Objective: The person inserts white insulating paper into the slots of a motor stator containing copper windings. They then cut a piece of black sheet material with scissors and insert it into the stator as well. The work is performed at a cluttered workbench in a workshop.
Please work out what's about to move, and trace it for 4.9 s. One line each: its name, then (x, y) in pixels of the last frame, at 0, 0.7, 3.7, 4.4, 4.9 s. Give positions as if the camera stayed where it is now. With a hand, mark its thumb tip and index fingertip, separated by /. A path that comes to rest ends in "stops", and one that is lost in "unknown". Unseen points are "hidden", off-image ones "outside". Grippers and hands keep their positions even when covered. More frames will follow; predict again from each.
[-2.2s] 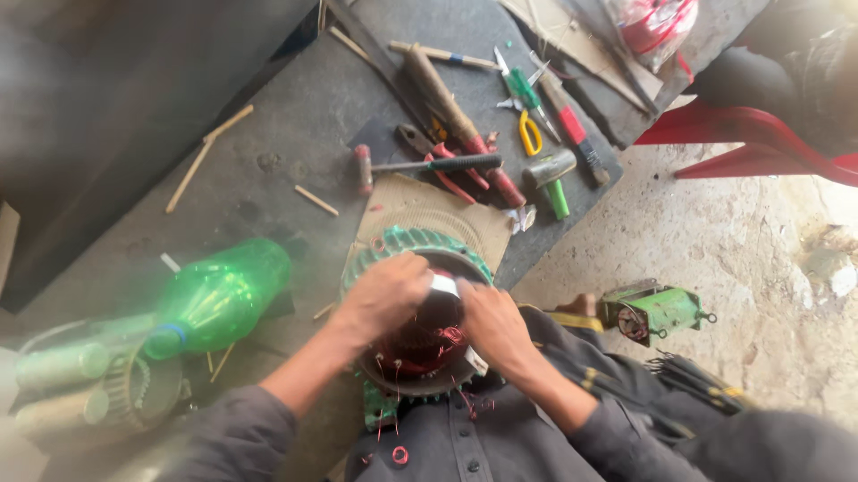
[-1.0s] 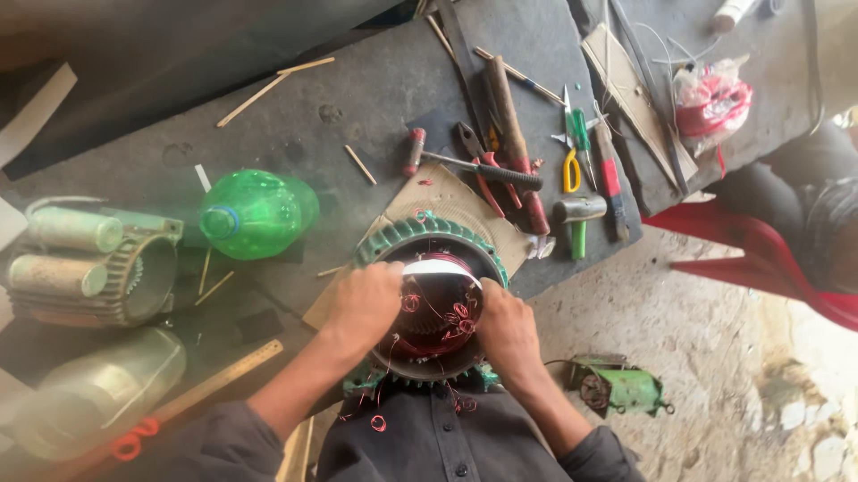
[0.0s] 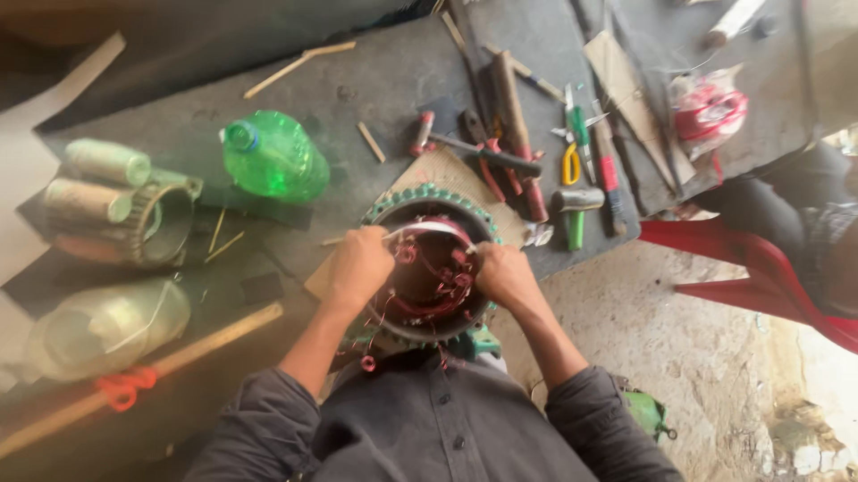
red-handled scissors: (121, 386) (121, 386) (140, 459) (594, 178) (647, 21)
left hand: (379, 246)/(384, 241) (385, 238)/(388, 229) (159, 428)/(111, 455) (607, 216)/(598, 171) outside

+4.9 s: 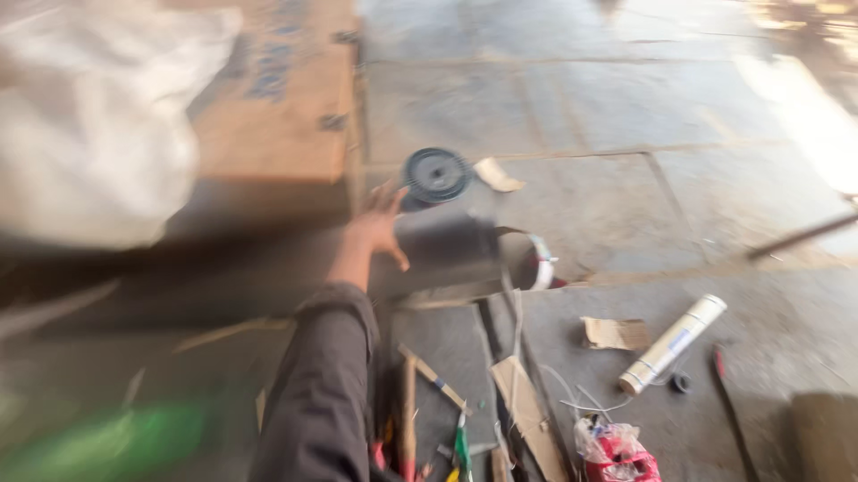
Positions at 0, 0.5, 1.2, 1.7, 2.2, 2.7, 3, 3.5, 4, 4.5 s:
red-handled scissors: (493, 393) (544, 269) (540, 217) (633, 364) (618, 404) (789, 397) outside outside outside outside
roll of black sheet material: (308, 268) (323, 279) (338, 286) (421, 354) (413, 378) (523, 332) (522, 399) (440, 382) (398, 378) (398, 395)
left hand: (421, 283)/(419, 180) (436, 344)/(430, 266) (421, 322)/(418, 262) outside (370, 452)/(344, 480) (285, 428)/(249, 389) outside outside outside outside
right hand: (589, 396)/(585, 402) (519, 258)/(527, 270) (508, 234)/(515, 238) (593, 400)/(604, 386) (579, 439)/(598, 426) (739, 398)/(758, 392) outside outside outside outside

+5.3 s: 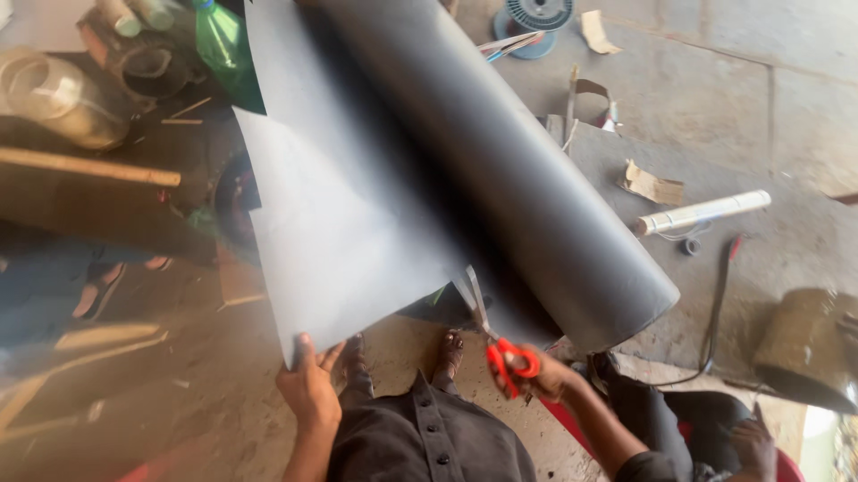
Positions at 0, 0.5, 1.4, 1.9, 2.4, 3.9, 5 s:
red-handled scissors: (489, 335) (476, 316) (461, 298) (459, 296) (459, 293) (453, 262) (439, 249)
roll of black sheet material: (469, 167) (494, 177) stops
right hand: (496, 347)/(490, 363) (485, 309)/(473, 341) (465, 295)/(467, 327) (464, 296)/(463, 323) (469, 286)/(460, 317) (454, 254)/(458, 286) (433, 249)/(431, 272)

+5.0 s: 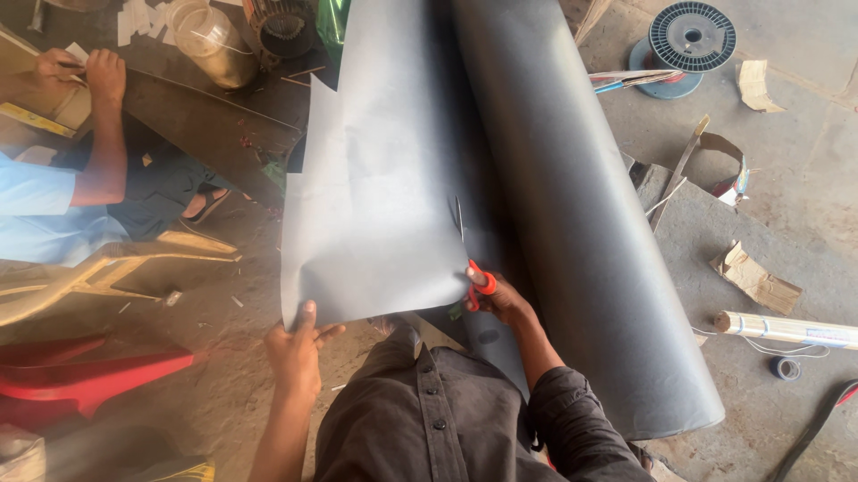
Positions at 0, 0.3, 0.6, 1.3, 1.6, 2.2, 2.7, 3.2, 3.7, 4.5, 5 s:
red-handled scissors: (469, 261) (467, 251) (468, 251) (473, 236) (470, 240) (468, 345) (522, 344) (464, 347) (389, 391) (454, 342) (467, 342)
roll of black sheet material: (552, 201) (551, 198) (545, 196) (547, 199) (546, 198) (551, 207) (559, 211) (573, 229) stops
left hand: (310, 295)/(323, 300) (307, 296)/(319, 301) (304, 297)/(314, 299) (304, 297)/(318, 305) (304, 298)/(316, 301) (289, 226)/(284, 211) (284, 235)/(281, 227) (305, 279)/(315, 290) (304, 284)/(314, 279) stops
right hand: (459, 258)/(456, 281) (463, 244)/(461, 271) (463, 242)/(461, 263) (467, 226)/(454, 242) (462, 227)/(449, 245) (460, 352)/(458, 362) (525, 380)/(491, 381) (444, 416)/(428, 361) (380, 443)/(380, 420) (433, 394)/(427, 365) (432, 397)/(429, 373)

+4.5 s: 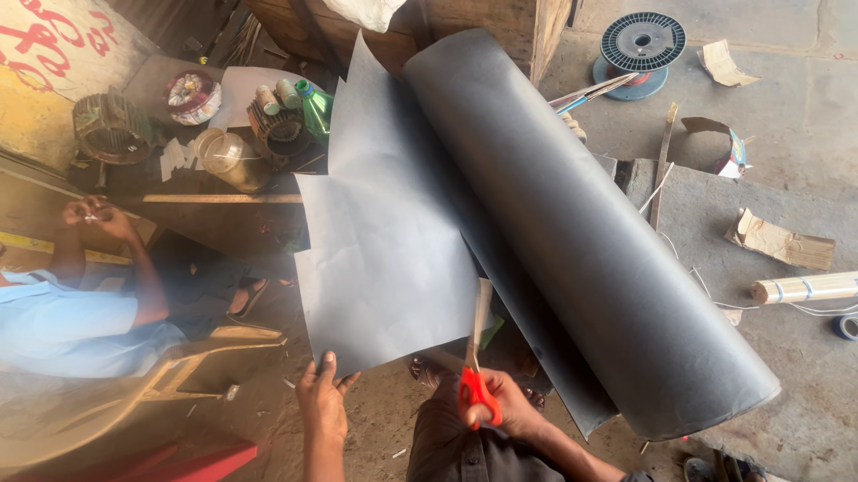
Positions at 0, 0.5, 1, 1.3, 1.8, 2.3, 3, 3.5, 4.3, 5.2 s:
red-handled scissors: (472, 367) (483, 363) (389, 394) (344, 339) (345, 330) (468, 291) (453, 376) (461, 384) (434, 360) (349, 337)
roll of black sheet material: (563, 238) (564, 239) (563, 241) (566, 245) (565, 243) (567, 238) (538, 220) (541, 214) (553, 236) (515, 213)
left hand: (330, 342)/(340, 340) (332, 342)/(342, 340) (333, 343)/(344, 340) (336, 343)/(349, 353) (337, 346)/(351, 348) (340, 348)/(348, 347) (351, 325)/(353, 323) (381, 321)/(378, 321) (329, 217)/(310, 180) (344, 266)/(344, 264)
right hand: (459, 419)/(453, 396) (459, 422)/(455, 402) (393, 418)/(396, 435) (324, 356)/(339, 379) (330, 335)/(345, 364) (455, 277)/(456, 312) (444, 419)/(444, 390) (447, 409)/(445, 384) (403, 405)/(419, 357) (327, 354)/(321, 368)

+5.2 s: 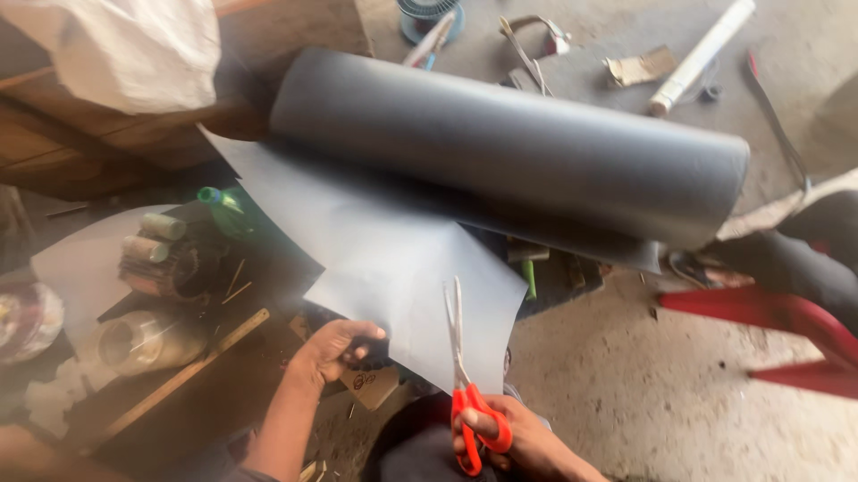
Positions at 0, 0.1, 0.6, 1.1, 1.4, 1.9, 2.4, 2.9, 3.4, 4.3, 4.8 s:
red-handled scissors: (461, 379) (449, 385) (386, 436) (353, 421) (354, 414) (355, 378) (358, 376) (413, 467) (540, 391) (510, 431) (500, 429)
roll of black sheet material: (496, 163) (494, 153) (441, 163) (431, 165) (430, 165) (433, 167) (448, 169) (446, 160) (488, 160) (508, 183) (508, 177)
left hand: (386, 329)/(381, 329) (389, 338)/(385, 339) (397, 342)/(399, 348) (396, 326)/(397, 331) (389, 323)/(381, 340) (383, 328)/(368, 347) (378, 329)/(365, 348) (382, 308)/(381, 324) (432, 381)/(431, 406) (434, 395)/(437, 419) (427, 395)/(433, 398)
right hand: (465, 409)/(460, 429) (467, 403)/(457, 436) (420, 448)/outside (369, 428)/(339, 470) (369, 419)/(338, 460) (359, 373)/(336, 407) (366, 380)/(332, 411) outside (532, 421)/(529, 409) (543, 457)/(524, 461) (531, 455)/(515, 459)

